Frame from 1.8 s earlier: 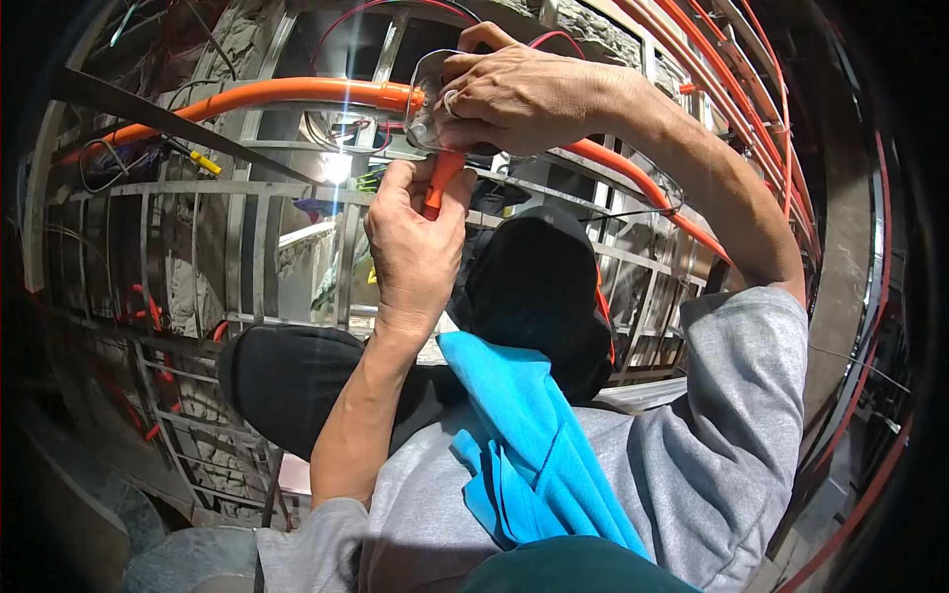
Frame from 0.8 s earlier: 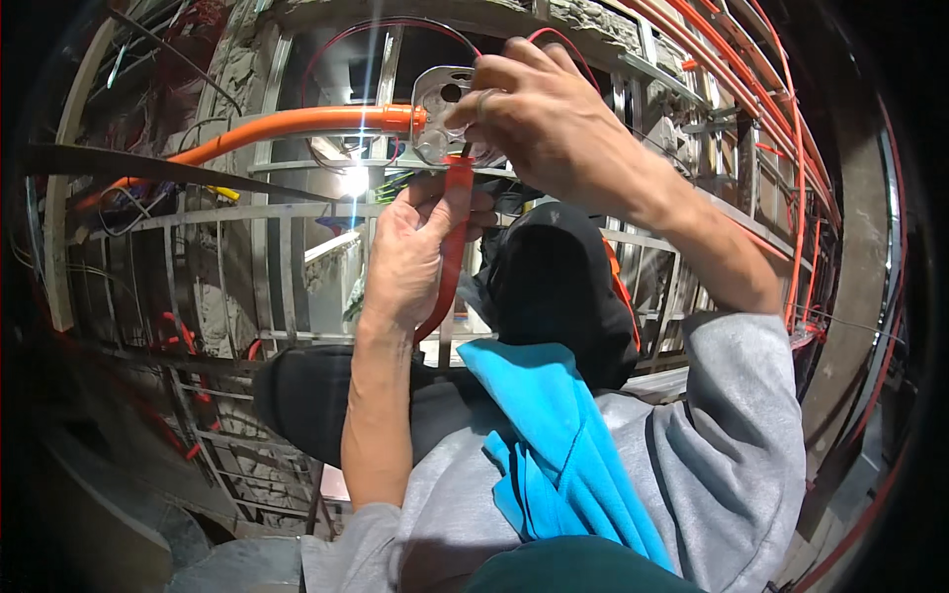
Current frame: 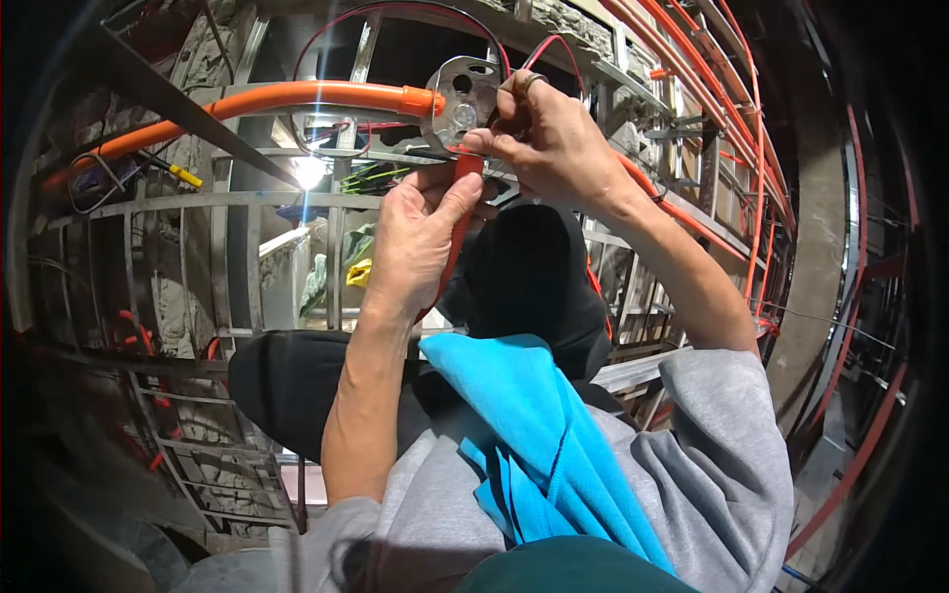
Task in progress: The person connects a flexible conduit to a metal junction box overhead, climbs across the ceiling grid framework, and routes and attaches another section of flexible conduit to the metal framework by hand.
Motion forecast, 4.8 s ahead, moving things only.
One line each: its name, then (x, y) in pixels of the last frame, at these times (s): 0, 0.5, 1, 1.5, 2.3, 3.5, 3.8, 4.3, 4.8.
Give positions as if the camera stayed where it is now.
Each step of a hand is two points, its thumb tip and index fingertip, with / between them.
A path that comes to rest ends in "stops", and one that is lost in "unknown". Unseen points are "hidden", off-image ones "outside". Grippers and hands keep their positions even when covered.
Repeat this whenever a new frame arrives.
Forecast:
right hand: (473, 139)/(511, 125) (486, 138)/(510, 122) (480, 138)/(510, 128) (474, 141)/(510, 130) (464, 139)/(499, 123) (457, 145)/(484, 134) (462, 142)/(493, 133) (460, 142)/(477, 117) (464, 144)/(474, 131)

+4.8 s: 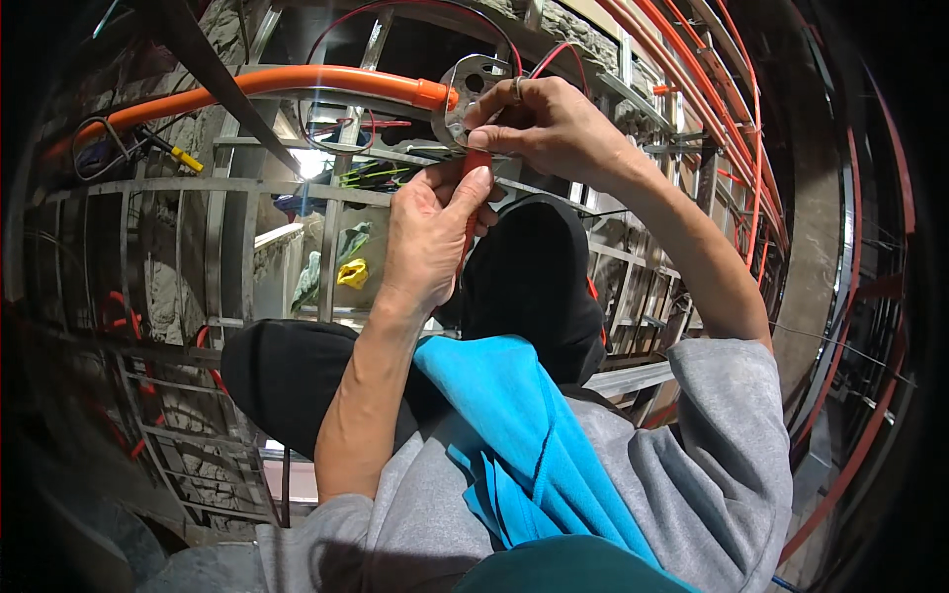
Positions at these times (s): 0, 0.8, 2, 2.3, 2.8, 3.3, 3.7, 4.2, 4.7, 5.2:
orange corrugated flexible conduit: (472, 222) (474, 188) (476, 173) (474, 176) (468, 174) (483, 164) (496, 153) (501, 140) (440, 263) (436, 270)
left hand: (484, 167)/(487, 171) (481, 168)/(487, 171) (492, 169)/(490, 165) (484, 169)/(485, 166) (483, 167)/(488, 164) (498, 165)/(492, 173) (507, 152)/(492, 151) (515, 151)/(483, 152) (515, 149)/(485, 139) (514, 149)/(485, 157)
right hand: (472, 141)/(482, 130) (463, 140)/(482, 130) (474, 137)/(469, 126) (467, 140)/(485, 126) (472, 141)/(478, 125) (495, 117)/(495, 106) (507, 110)/(504, 98) (516, 109)/(504, 95) (518, 93)/(512, 87) (525, 92)/(517, 86)

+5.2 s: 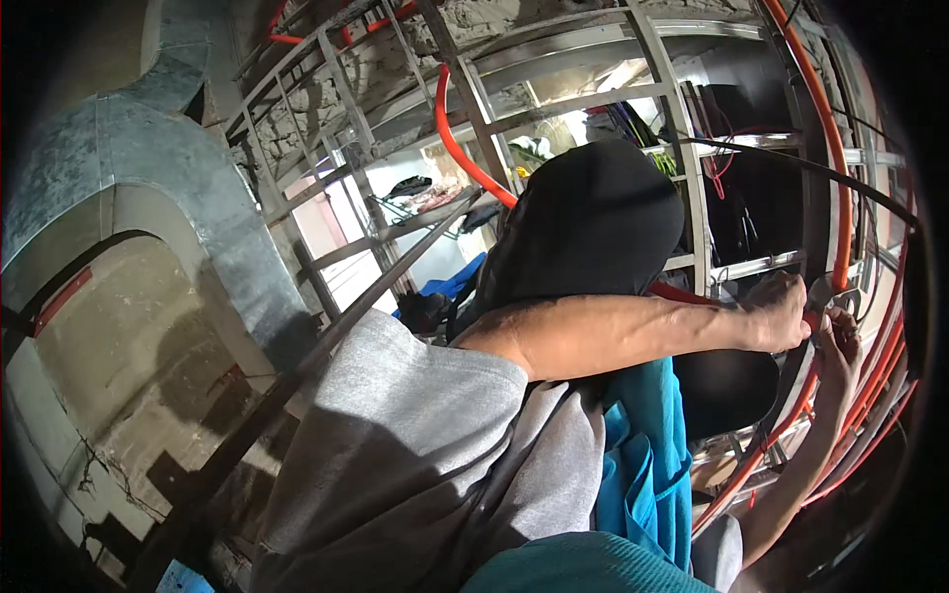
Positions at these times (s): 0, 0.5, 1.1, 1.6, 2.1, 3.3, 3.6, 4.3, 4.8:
orange corrugated flexible conduit: (685, 296) (689, 296) (696, 299) (652, 271) (770, 320) (661, 279) (672, 288) (659, 289) (645, 281)
left hand: (802, 332)/(786, 309) (801, 330)/(792, 308) (799, 339)/(783, 317) (802, 331)/(785, 330) (808, 325)/(789, 338) (797, 328)/(779, 325) (803, 323)/(787, 311) (801, 325)/(785, 310) (801, 328)/(784, 324)

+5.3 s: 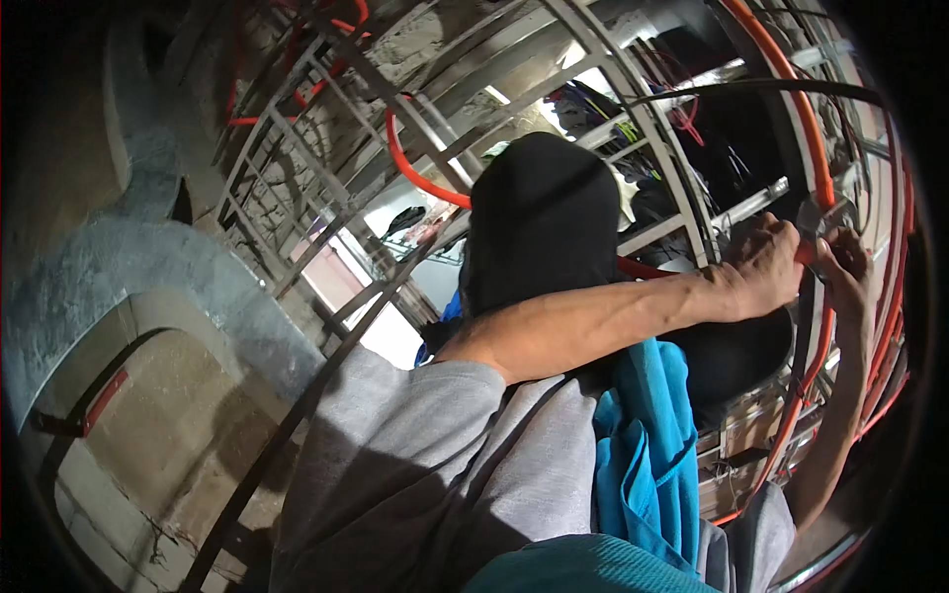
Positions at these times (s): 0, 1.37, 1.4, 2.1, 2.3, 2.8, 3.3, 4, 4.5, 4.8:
orange corrugated flexible conduit: (647, 271) (724, 279) (723, 279) (771, 252) (770, 250) (777, 243) (779, 243) (772, 241) stops
left hand: (793, 258)/(780, 251) (788, 250)/(779, 261) (787, 249)/(779, 260) (786, 246)/(772, 256) (787, 242)/(771, 258) (789, 249)/(779, 245) (789, 249)/(779, 244) (780, 243)/(748, 250) (782, 255)/(762, 264) (780, 248)/(767, 261)
right hand: (822, 242)/(826, 239) (795, 224)/(800, 225) (795, 225)/(800, 224) (791, 225)/(804, 227) (794, 226)/(801, 228) (792, 221)/(802, 228) (788, 221)/(800, 228) (802, 228)/(807, 236) (801, 229)/(802, 222) (790, 224)/(800, 226)

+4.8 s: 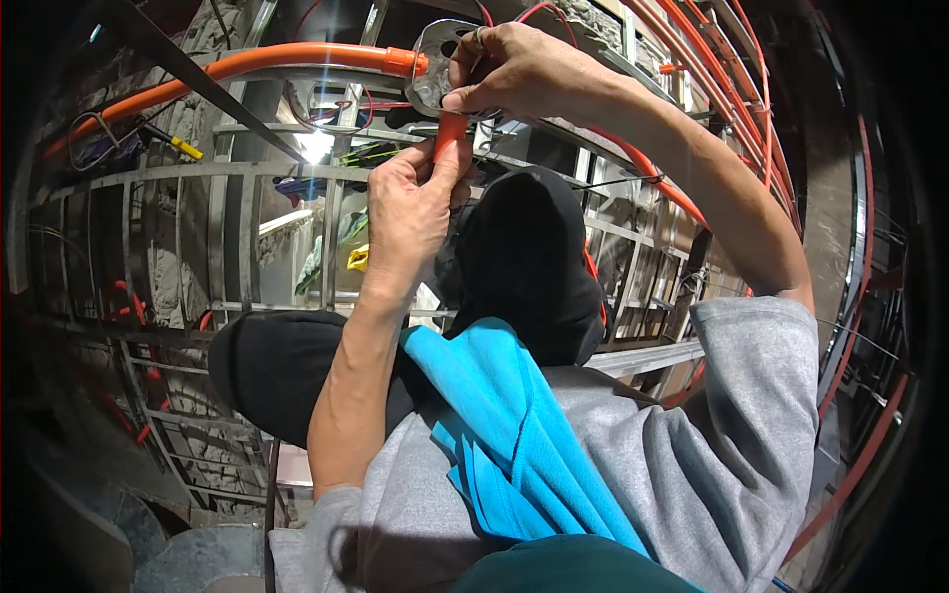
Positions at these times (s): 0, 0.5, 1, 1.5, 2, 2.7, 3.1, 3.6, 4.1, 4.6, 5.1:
orange corrugated flexible conduit: (448, 145) (449, 139) (451, 138) (449, 140) (442, 180) (439, 174) (438, 181) (430, 172) (419, 247) (453, 142) (440, 226)
left hand: (459, 138)/(471, 157) (460, 127)/(480, 157) (456, 129)/(465, 177) (458, 134)/(467, 175) (456, 183)/(463, 193) (461, 174)/(466, 200) (459, 184)/(458, 197) (466, 169)/(453, 154) (463, 150)/(459, 168) (465, 150)/(463, 166) (381, 461)/(377, 423)
right hand: (447, 108)/(468, 91) (445, 109)/(465, 97) (449, 104)/(470, 88) (449, 102)/(458, 82) (495, 167)/(503, 163) (451, 141)/(448, 139) (466, 135)/(456, 138) (512, 103)/(504, 75) (476, 128)/(455, 92) (509, 133)/(465, 83) (494, 105)/(480, 73)

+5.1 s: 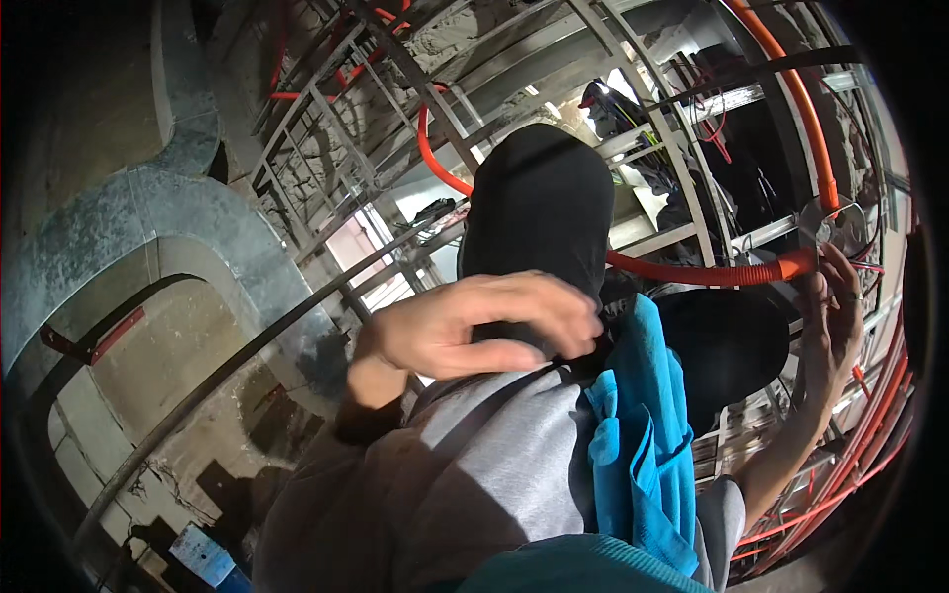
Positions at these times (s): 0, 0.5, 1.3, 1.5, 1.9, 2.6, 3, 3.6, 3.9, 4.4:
orange corrugated flexible conduit: (709, 276) (711, 273) (691, 274) (683, 269) (675, 267) (642, 249) (376, 113) stops
left hand: (537, 367)/(578, 343) (129, 322)/(146, 240) unknown
right hand: (817, 276)/(828, 247) (824, 282)/(833, 253) (821, 261)/(822, 241) (823, 262)/(827, 238) (815, 270)/(819, 252) (798, 255)/(808, 206) unknown

